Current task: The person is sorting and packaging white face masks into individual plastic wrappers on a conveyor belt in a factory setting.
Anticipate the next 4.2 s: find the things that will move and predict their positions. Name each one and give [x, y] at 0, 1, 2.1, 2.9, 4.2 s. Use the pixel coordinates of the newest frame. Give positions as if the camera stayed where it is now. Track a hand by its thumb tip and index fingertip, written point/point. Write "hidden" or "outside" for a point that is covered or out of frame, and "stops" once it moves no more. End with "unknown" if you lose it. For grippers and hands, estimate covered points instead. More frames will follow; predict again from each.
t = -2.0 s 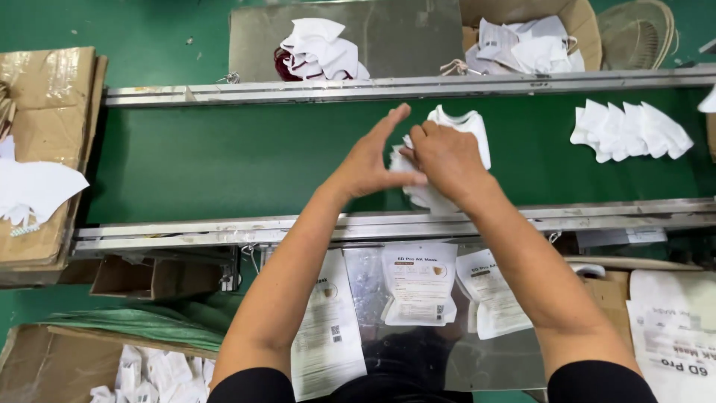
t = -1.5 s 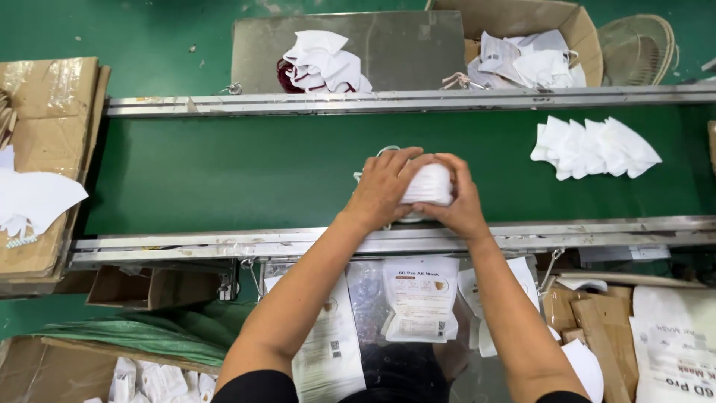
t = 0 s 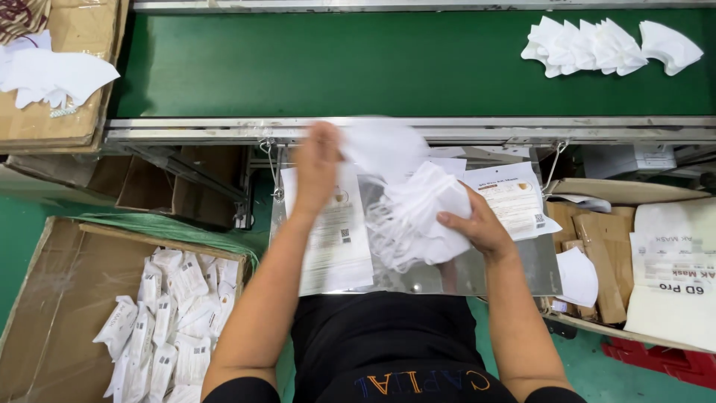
stack of white masks: [423, 218] [415, 254] [395, 252] [418, 188] [400, 162]
printed plastic mask wrapper: [336, 229] [336, 229] [336, 229] [379, 211] [381, 205]
left hand: [333, 137]/[336, 140] [400, 274]/[411, 219] [388, 281]/[404, 231] [381, 210]/[386, 199] [416, 211]/[416, 205]
right hand: [439, 220]/[437, 185] [408, 277]/[425, 229] [388, 275]/[405, 234] [419, 196]/[422, 173] [407, 179]/[409, 157]

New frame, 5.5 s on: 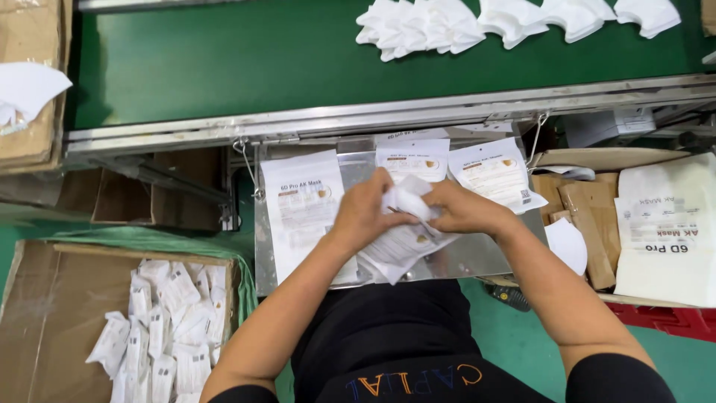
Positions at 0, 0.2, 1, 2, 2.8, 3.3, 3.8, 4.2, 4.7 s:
stack of white masks: [409, 201] [405, 208] [383, 220] hidden hidden hidden hidden hidden hidden
printed plastic mask wrapper: [401, 237] [406, 225] [386, 230] [446, 160] stops
stack of white masks: [447, 26] [447, 26] [447, 26] [410, 25] [363, 29] [379, 15] [402, 34] [378, 27] [341, 39]
left hand: [416, 220]/[386, 188] [412, 222]/[393, 187] [382, 198]/[376, 199] [384, 153]/[376, 136] outside/[319, 37] [374, 50]/[366, 10] [402, 92]/[394, 34] [384, 74]/[374, 24] [358, 85]/[341, 43]
right hand: [425, 224]/[415, 212] [425, 224]/[409, 203] [380, 211]/[383, 201] [500, 39]/[503, 19] [393, 45]/[396, 30] [397, 60]/outside [396, 83]/[404, 8] [379, 58]/[406, 9] [342, 74]/[344, 23]

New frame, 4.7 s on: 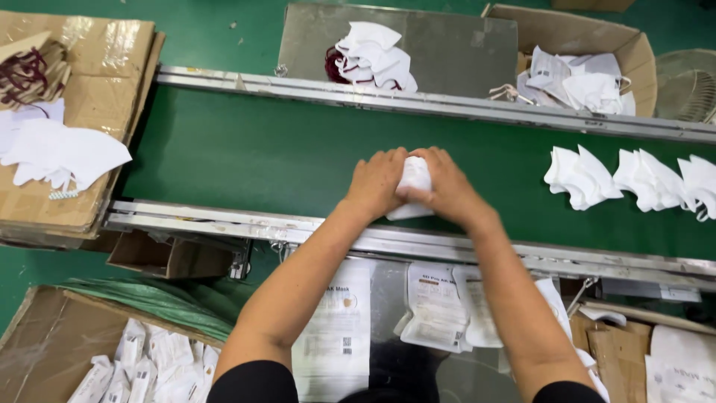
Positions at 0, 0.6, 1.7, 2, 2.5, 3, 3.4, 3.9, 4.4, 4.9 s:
stack of white masks: [413, 185] [513, 138] [441, 201] [455, 221] [409, 322] [434, 381] [449, 350] [417, 338] [430, 323] [438, 342]
printed plastic mask wrapper: [333, 330] [333, 330] [333, 330] [333, 330] [369, 375] [371, 381] outside [348, 356] [360, 352] [371, 344]
left hand: [411, 203]/[402, 159] [361, 172]/[346, 153] [427, 212]/[433, 171] [340, 260]/[332, 256] [385, 340]/[386, 330] [387, 342]/[388, 327] [404, 377]/[412, 370] [404, 357]/[405, 349] [418, 367]/[421, 359] [417, 371]/[422, 367]
right hand: [400, 197]/[413, 151] [493, 144]/[501, 141] [430, 215]/[444, 174] [466, 222]/[469, 201] [402, 331]/[406, 292] [442, 375]/[442, 344] [449, 329]/[438, 296] [423, 319]/[416, 292] [431, 322]/[423, 278] [444, 346]/[435, 304]

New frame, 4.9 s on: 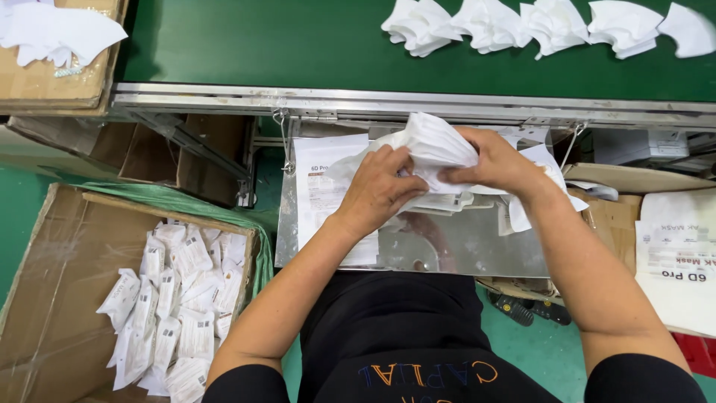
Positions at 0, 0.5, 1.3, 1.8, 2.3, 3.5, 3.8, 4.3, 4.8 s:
stack of white masks: [436, 151] [418, 178] [430, 200] hidden hidden hidden hidden hidden hidden
printed plastic mask wrapper: [375, 168] [396, 208] [418, 223] [401, 217] [397, 215] [451, 172] [450, 172] [452, 178] [452, 178]
stack of white masks: [526, 27] [526, 27] [526, 27] [526, 27] [526, 27] [526, 27] [493, 24] [465, 28] [424, 31]
left hand: [419, 197]/[423, 190] [408, 198]/[391, 154] [430, 213]/[420, 185] [392, 190]/[390, 183] [400, 188]/[399, 182] [455, 171]/[446, 147] [438, 153]/[437, 134] [400, 7]/[358, 18] [406, 36]/[379, 28]
right hand: [443, 180]/[433, 147] [443, 207]/[424, 174] [450, 227]/[451, 204] [424, 215]/[421, 211] [412, 209]/[422, 191] [609, 111]/[633, 100] [580, 52]/[591, 23] [517, 52]/[535, 22] [467, 24]/[481, 10]

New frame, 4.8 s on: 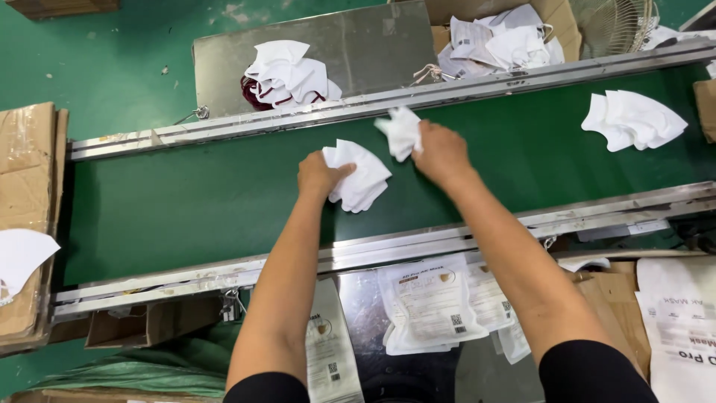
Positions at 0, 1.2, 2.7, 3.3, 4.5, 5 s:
stack of white masks: [371, 162] [433, 156] [393, 190] [394, 182] [400, 251] [413, 337]
printed plastic mask wrapper: [328, 347] [328, 347] [328, 347] [328, 347] [342, 362] [327, 388]
left hand: [354, 169]/[327, 161] [339, 186]/[317, 161] [386, 224]/[382, 153] [389, 204]/[380, 153] [346, 316]/[346, 304] [352, 342]/[347, 325]
right hand: [413, 150]/[423, 133] [434, 135]/[440, 129] [378, 220]/[389, 161] [378, 203]/[392, 156] [396, 263]/[396, 239] unknown

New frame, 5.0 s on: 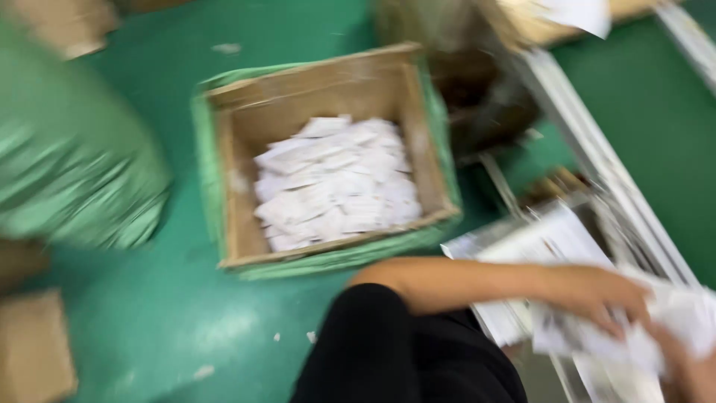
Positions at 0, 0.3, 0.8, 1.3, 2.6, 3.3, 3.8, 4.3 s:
stack of white masks: outside outside outside outside [569, 393] hidden hidden hidden
printed plastic mask wrapper: [587, 325] [624, 352] outside outside outside outside outside outside
left hand: [614, 337]/[631, 328] [604, 317]/[614, 316] [676, 402]/outside outside [600, 382]/[605, 373] outside outside outside

